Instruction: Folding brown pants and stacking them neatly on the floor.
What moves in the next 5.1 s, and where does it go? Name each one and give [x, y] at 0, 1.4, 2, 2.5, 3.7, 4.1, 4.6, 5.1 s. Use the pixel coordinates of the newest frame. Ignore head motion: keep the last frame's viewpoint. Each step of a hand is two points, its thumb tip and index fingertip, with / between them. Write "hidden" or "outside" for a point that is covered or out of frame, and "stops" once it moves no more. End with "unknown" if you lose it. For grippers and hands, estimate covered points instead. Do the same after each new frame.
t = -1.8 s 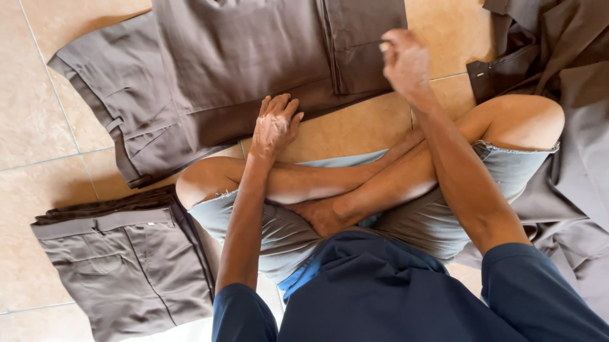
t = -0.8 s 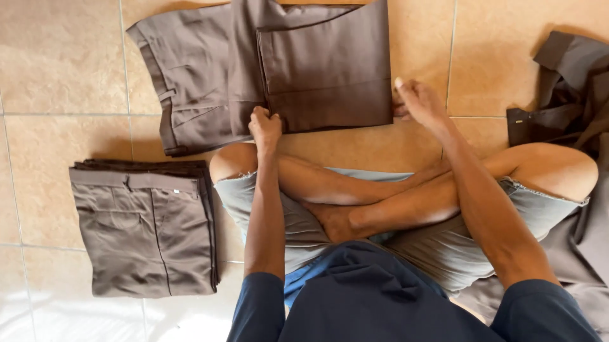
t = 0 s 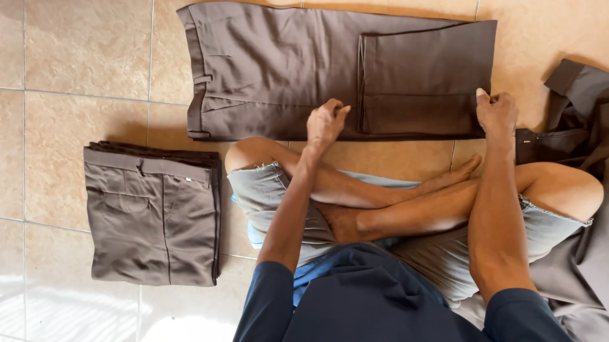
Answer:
brown pants: [333, 76] [319, 82] [305, 86] [314, 86] [350, 86] [293, 73] [339, 72] [359, 71]
left hand: [347, 109]/[340, 110] [304, 97]/[268, 84] [291, 97]/[251, 78] [311, 104]/[295, 81] [354, 128]/[350, 120] [329, 132]/[335, 123] [363, 142]/[367, 144] [331, 102]/[312, 85]
right hand: [482, 92]/[489, 105] [450, 114]/[460, 116] [432, 114]/[440, 119] [444, 112]/[450, 115] [448, 35]/[458, 25] [323, 73]/[322, 68] [408, 83]/[419, 81] [380, 109]/[400, 82]

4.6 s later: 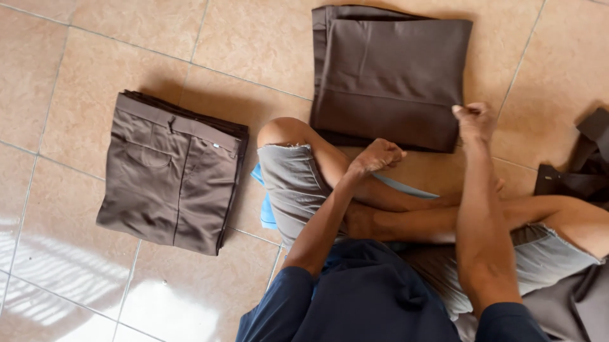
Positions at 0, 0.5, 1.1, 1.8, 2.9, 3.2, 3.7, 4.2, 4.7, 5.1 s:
brown pants: [390, 81] [417, 82] [419, 84] [419, 72] [412, 87] [416, 92] [383, 46] [396, 81] [414, 77] [422, 89]
left hand: [401, 151]/[404, 154] [381, 105]/[366, 85] [389, 91]/[375, 66] [392, 84]/[375, 60] [357, 108]/[339, 108] [366, 106]/[350, 93] [466, 36]/[499, 5] [417, 138]/[419, 121] [340, 92]/[328, 90] [358, 106]/[344, 89]
right hand: [456, 107]/[468, 107] [428, 122]/[454, 101] [387, 74]/[401, 49] [455, 77]/[484, 58] [447, 104]/[475, 88] [449, 111]/[474, 97] [440, 78]/[444, 70] [445, 125]/[452, 133] [468, 117]/[476, 124] [483, 127]/[497, 128]

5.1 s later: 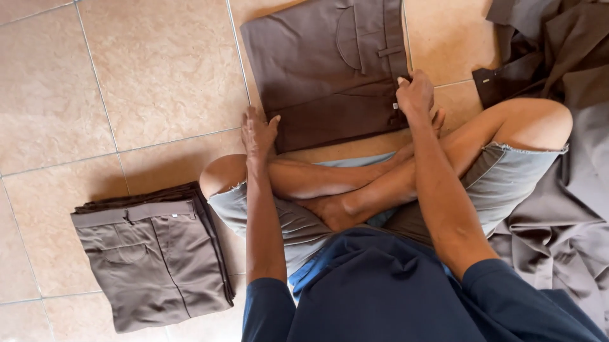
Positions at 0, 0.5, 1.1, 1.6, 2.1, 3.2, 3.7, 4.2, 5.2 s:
brown pants: [328, 74] [330, 74] [329, 72] [326, 72] [328, 72] [324, 66] [322, 62] [320, 61] [334, 68]
left hand: [281, 120]/[260, 110] [307, 141]/[273, 107] [279, 68]/[260, 50] [272, 113]/[264, 111] [267, 111]/[258, 108] [279, 107]/[257, 95] [282, 108]/[259, 96] [281, 107]/[256, 96] [271, 99]/[260, 93]
right hand: [401, 79]/[414, 72] [366, 90]/[383, 67] [365, 90]/[382, 66] [385, 81]/[406, 71] [388, 83]/[401, 79] [348, 89]/[356, 58] [341, 75]/[358, 44] [341, 70]/[347, 43] [384, 71]/[406, 60]

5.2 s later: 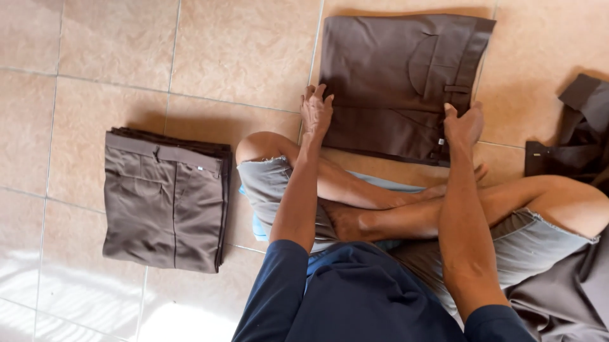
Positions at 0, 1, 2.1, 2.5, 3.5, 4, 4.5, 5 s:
brown pants: [400, 87] [397, 86] [102, 248] [111, 274] [151, 229] stops
left hand: [331, 96]/[323, 87] [331, 89]/[319, 76] outside outside [130, 304]/[101, 328] [228, 162]/[210, 153] [492, 187]/[503, 164] outside
right hand: [447, 106]/[472, 103] [457, 86]/[463, 82] [55, 200]/[76, 195] [72, 235]/[73, 229] [150, 190]/[148, 169] [337, 115]/[352, 99] outside outside

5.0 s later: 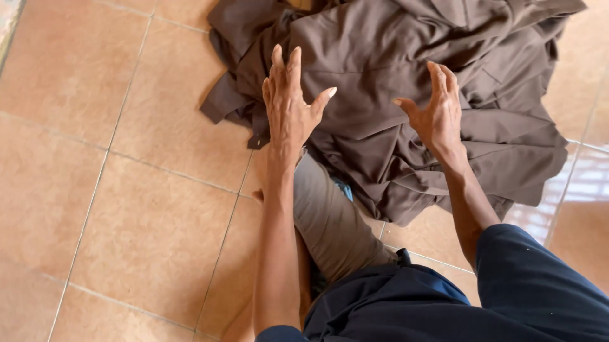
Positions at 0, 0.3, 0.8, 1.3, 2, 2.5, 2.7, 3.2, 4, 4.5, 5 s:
brown pants: [381, 62] [381, 62] [421, 14] [435, 8] [306, 52] [99, 193] [32, 280] outside [140, 288] [144, 296] [119, 334]
left hand: [333, 89]/[295, 51] [363, 81]/[325, 21] [347, 78]/[333, 42] [346, 53]/[341, 43] [255, 67]/[252, 60] [84, 200]/[68, 190] outside outside [224, 283]/[197, 281] [218, 293]/[191, 298] [158, 341]/outside
right hand: [394, 101]/[429, 64] [413, 103]/[472, 47] [417, 87]/[436, 65] [410, 86]/[421, 79] [305, 121]/[329, 87] [193, 164]/[180, 146] [123, 212]/[104, 202] [130, 303]/[96, 305] [205, 253]/[205, 242] [205, 258]/[206, 242] [171, 222]/[152, 203]

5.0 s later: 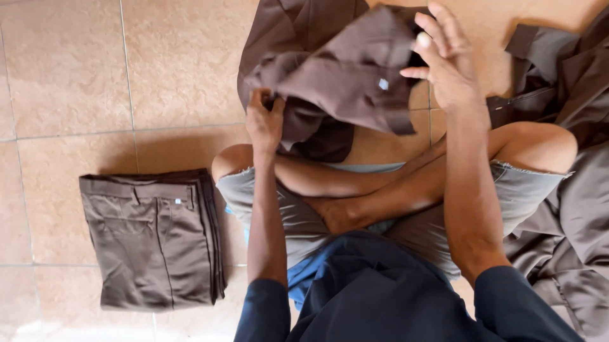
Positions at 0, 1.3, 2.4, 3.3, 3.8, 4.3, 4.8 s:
brown pants: [324, 76] [328, 84] [320, 103] [322, 88] [318, 84] [327, 87] [335, 78]
left hand: [285, 103]/[274, 95] [322, 112]/[317, 110] [361, 165]/[361, 144] [267, 108]/[274, 114] [384, 94]/[381, 82] [380, 109]/[375, 106] [368, 90]/[362, 64]
right hand: [424, 49]/[437, 11] [386, 95]/[379, 100] [375, 151]/[382, 123] [409, 134]/[410, 129] [395, 119]/[388, 125] [390, 155]/[394, 133] [405, 124]/[406, 113]

